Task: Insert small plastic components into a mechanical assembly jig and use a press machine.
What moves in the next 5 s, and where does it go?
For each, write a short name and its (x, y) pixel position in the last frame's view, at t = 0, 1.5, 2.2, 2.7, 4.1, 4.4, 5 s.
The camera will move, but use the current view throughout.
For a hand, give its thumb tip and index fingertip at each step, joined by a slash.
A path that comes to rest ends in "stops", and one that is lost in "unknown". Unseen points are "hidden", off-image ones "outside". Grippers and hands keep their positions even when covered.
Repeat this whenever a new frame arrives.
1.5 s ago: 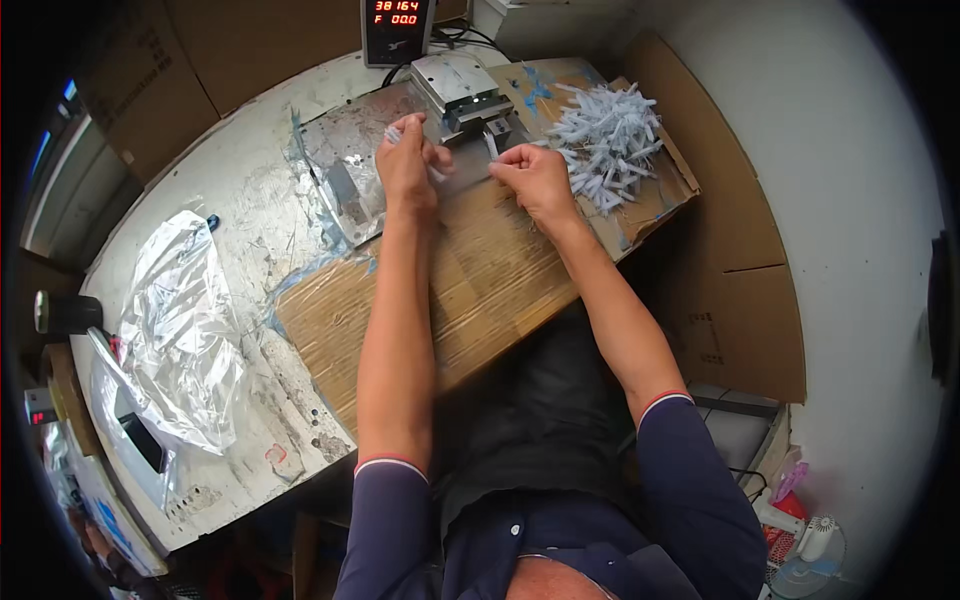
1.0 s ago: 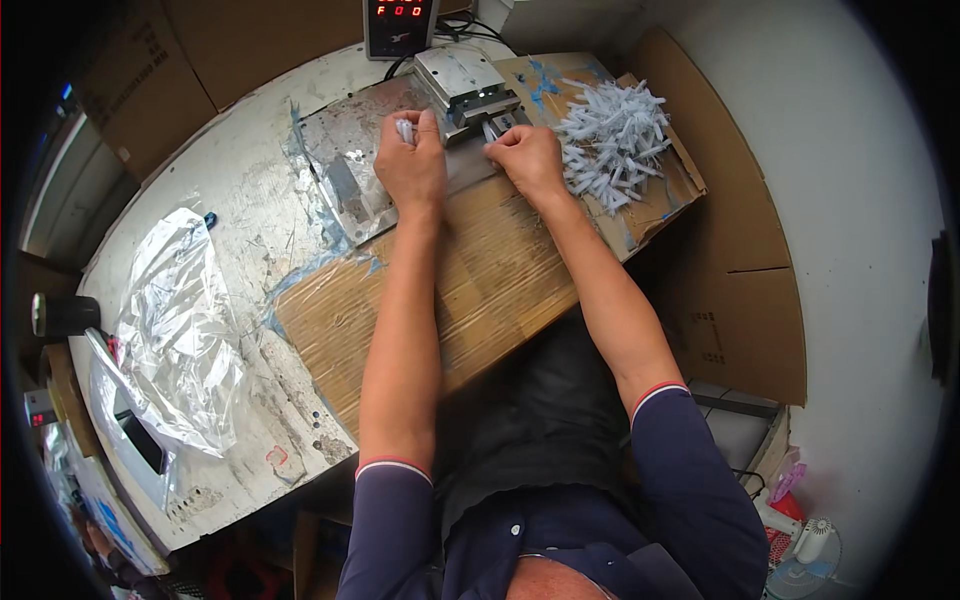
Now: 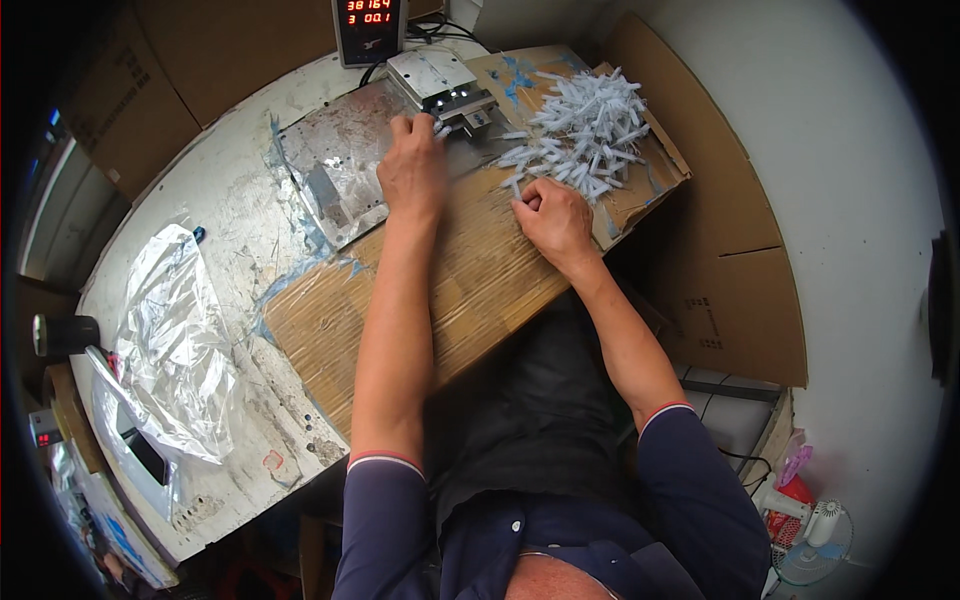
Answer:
bunch of translucent plastic tubes: (439, 130) (392, 125) (437, 134) (439, 130) (440, 137) (438, 132) (438, 130)
small translucent plastic tube: (516, 190) (463, 132) hidden hidden hidden hidden hidden
small translucent plastic tube: hidden hidden (506, 187) (498, 187) (469, 131) (464, 125) (452, 113)
left hand: (443, 139)/(427, 125) (402, 114)/(391, 120) (440, 140)/(416, 125) (431, 138)/(422, 129) (466, 148)/(422, 135) (446, 136)/(418, 128) (426, 141)/(419, 129)
right hand: (516, 201)/(531, 202) (471, 142)/(474, 144) (527, 184)/(524, 176) (517, 191)/(521, 190) (469, 134)/(473, 145) (510, 131)/(510, 142) (507, 155)/(500, 148)

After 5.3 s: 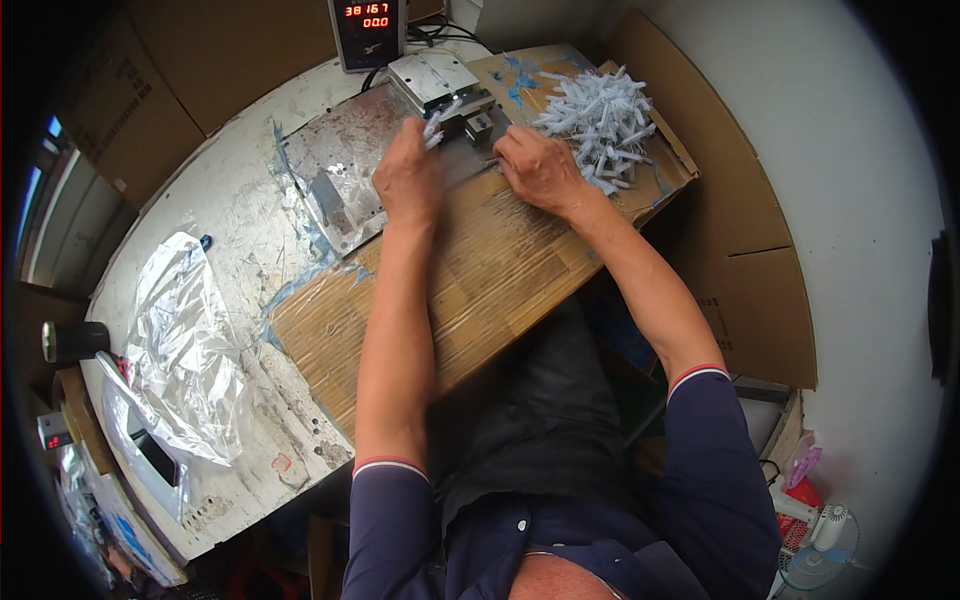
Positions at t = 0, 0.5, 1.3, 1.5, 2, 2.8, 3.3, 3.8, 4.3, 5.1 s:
bunch of translucent plastic tubes: (434, 130) (385, 130) (373, 133) (365, 136) (376, 138) (414, 134) (438, 130) (446, 136) (395, 125) (358, 130)
small translucent plastic tube: (450, 109) (404, 94) hidden hidden hidden hidden hidden hidden hidden hidden
small translucent plastic tube: hidden hidden (491, 184) (485, 193) (470, 133) (475, 128) (469, 125) (464, 121) (457, 117) hidden
small translucent plastic tube: hidden hidden hidden hidden hidden hidden (506, 162) (508, 163) (520, 170) (513, 186)
left hand: (423, 138)/(421, 133) (411, 120)/(414, 110) (387, 114)/(410, 125) (375, 116)/(402, 126) (386, 119)/(396, 128) (437, 132)/(407, 135) (443, 143)/(422, 129) (437, 144)/(433, 132) (418, 116)/(423, 121) (380, 113)/(391, 113)
right hand: (508, 158)/(505, 154) (511, 138)/(503, 134) (491, 202)/(503, 195) (495, 201)/(505, 201) (478, 145)/(481, 149) (480, 138)/(486, 145) (522, 163)/(525, 159) (525, 160)/(512, 151) (524, 172)/(524, 164) (532, 197)/(531, 193)

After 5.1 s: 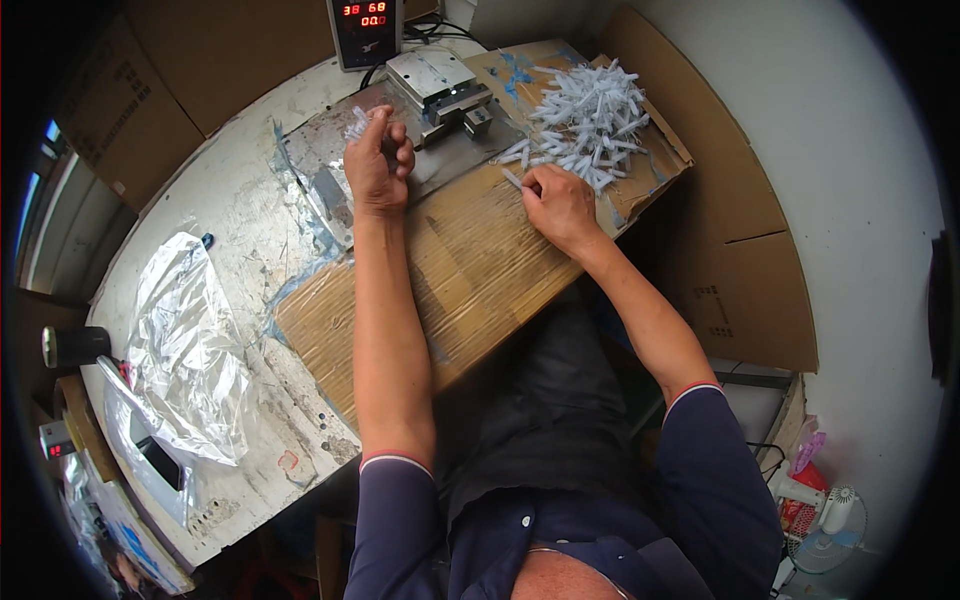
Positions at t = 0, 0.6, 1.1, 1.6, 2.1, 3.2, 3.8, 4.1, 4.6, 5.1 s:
bunch of translucent plastic tubes: (358, 126) (392, 128) (442, 130) (437, 129) (434, 129) (376, 126) (438, 128) (441, 130) (446, 122) (388, 121)
small translucent plastic tube: (511, 178) (468, 128) (460, 119) (451, 110) (442, 101) hidden hidden hidden hidden hidden
small translucent plastic tube: hidden hidden hidden hidden (566, 152) (467, 128) hidden hidden hidden (411, 95)
left hand: (380, 109)/(391, 109) (404, 111)/(404, 118) (456, 140)/(426, 127) (445, 139)/(423, 125) (436, 126)/(427, 122) (390, 109)/(398, 134) (453, 139)/(420, 128) (441, 141)/(423, 125) (433, 139)/(429, 127) (414, 112)/(417, 105)
right hand: (531, 189)/(530, 184) (475, 135)/(487, 130) (510, 129)/(516, 129) (531, 164)/(535, 157) (552, 151)/(555, 148) (476, 137)/(480, 142) (516, 127)/(520, 131) (524, 153)/(525, 146) (520, 156)/(525, 152) (508, 159)/(514, 148)

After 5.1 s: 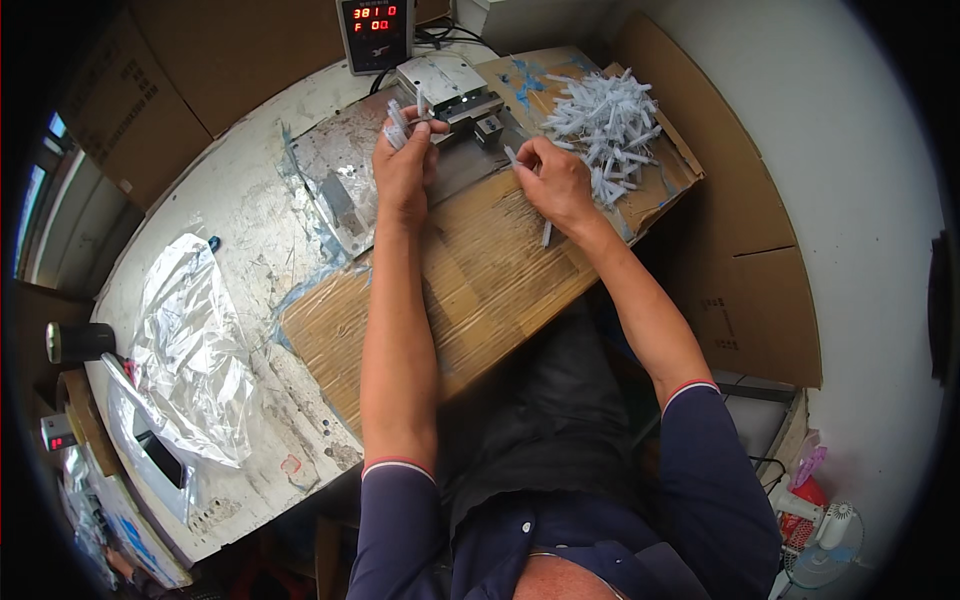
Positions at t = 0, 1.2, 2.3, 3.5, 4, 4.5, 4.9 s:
bunch of translucent plastic tubes: (396, 127) (386, 126) (446, 138) (388, 128) (370, 128) (394, 132) (445, 141)
small translucent plastic tube: (511, 156) (491, 154) (476, 136) (422, 106) hidden hidden hidden
small translucent plastic tube: (546, 232) (546, 232) (546, 232) (496, 219) (480, 140) stops
left hand: (423, 119)/(425, 111) (411, 120)/(413, 104) (461, 147)/(429, 137) (414, 122)/(414, 121) (384, 113)/(400, 126) (419, 117)/(405, 136) (470, 147)/(432, 145)
right hand: (517, 168)/(524, 157) (503, 167)/(506, 165) (495, 161)/(510, 161) (516, 237)/(520, 232) (490, 158)/(496, 161) (485, 153)/(490, 157) (483, 147)/(489, 151)

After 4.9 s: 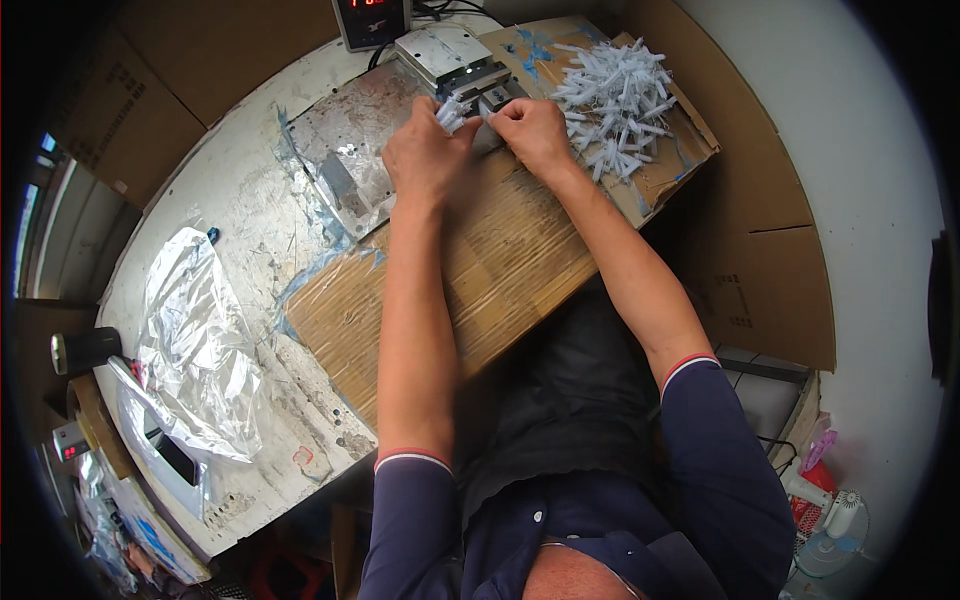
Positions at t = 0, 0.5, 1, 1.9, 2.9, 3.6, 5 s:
bunch of translucent plastic tubes: (450, 115) (454, 109) (456, 107) (378, 103) (375, 102) (384, 103) (461, 110)
small translucent plastic tube: (486, 111) hidden hidden (404, 72) hidden hidden hidden
small translucent plastic tube: hidden (525, 134) (519, 141) hidden (514, 134) (483, 112) hidden
small translucent plastic tube: (570, 214) (570, 214) (570, 214) hidden hidden hidden (537, 194)
left hand: (477, 121)/(436, 120) (458, 121)/(434, 106) (449, 127)/(438, 106) (409, 93)/(416, 90) (400, 87)/(411, 95) (411, 89)/(418, 101) (448, 123)/(444, 107)
right hand: (491, 121)/(497, 125) (535, 131)/(537, 128) (529, 147)/(526, 143) (515, 157)/(523, 154) (526, 155)/(532, 153) (494, 125)/(496, 127) (563, 204)/(567, 200)

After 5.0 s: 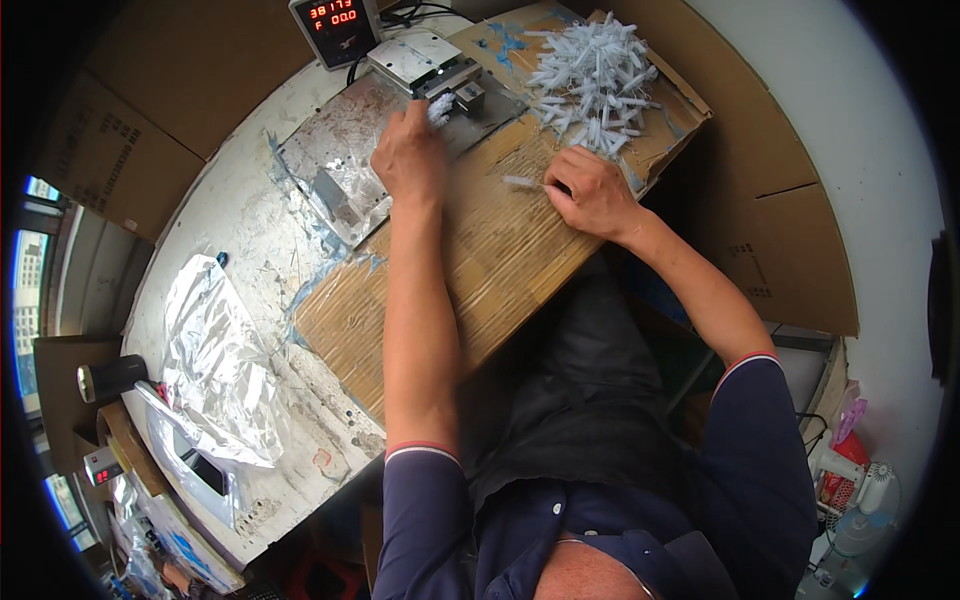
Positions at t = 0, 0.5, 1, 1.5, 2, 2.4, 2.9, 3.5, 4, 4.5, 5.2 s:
bunch of translucent plastic tubes: (439, 109) (350, 115) (350, 120) (438, 113) (433, 109) (433, 109) (364, 112) (340, 121) (347, 118) (428, 113) (432, 113)
small translucent plastic tube: (521, 181) (474, 126) (460, 108) hidden hidden hidden (393, 90) hidden hidden hidden hidden
small translucent plastic tube: hidden hidden hidden hidden hidden (547, 118) (516, 140) (464, 131) (462, 106) (469, 105) hidden
left hand: (429, 125)/(422, 109) (376, 97)/(379, 89) (374, 103)/(380, 109) (452, 122)/(416, 115) (438, 117)/(416, 110) (425, 117)/(415, 106) (397, 97)/(396, 91) (358, 101)/(369, 104) (370, 100)/(381, 108) (440, 112)/(410, 113) (425, 126)/(417, 111)
right hand: (552, 188)/(555, 184) (496, 141)/(504, 142) (476, 126)/(483, 129) (490, 113)/(494, 124) (570, 123)/(564, 118) (555, 125)/(553, 120) (533, 141)/(536, 140) (481, 136)/(484, 131) (470, 114)/(481, 110) (483, 112)/(495, 111) (509, 166)/(510, 160)

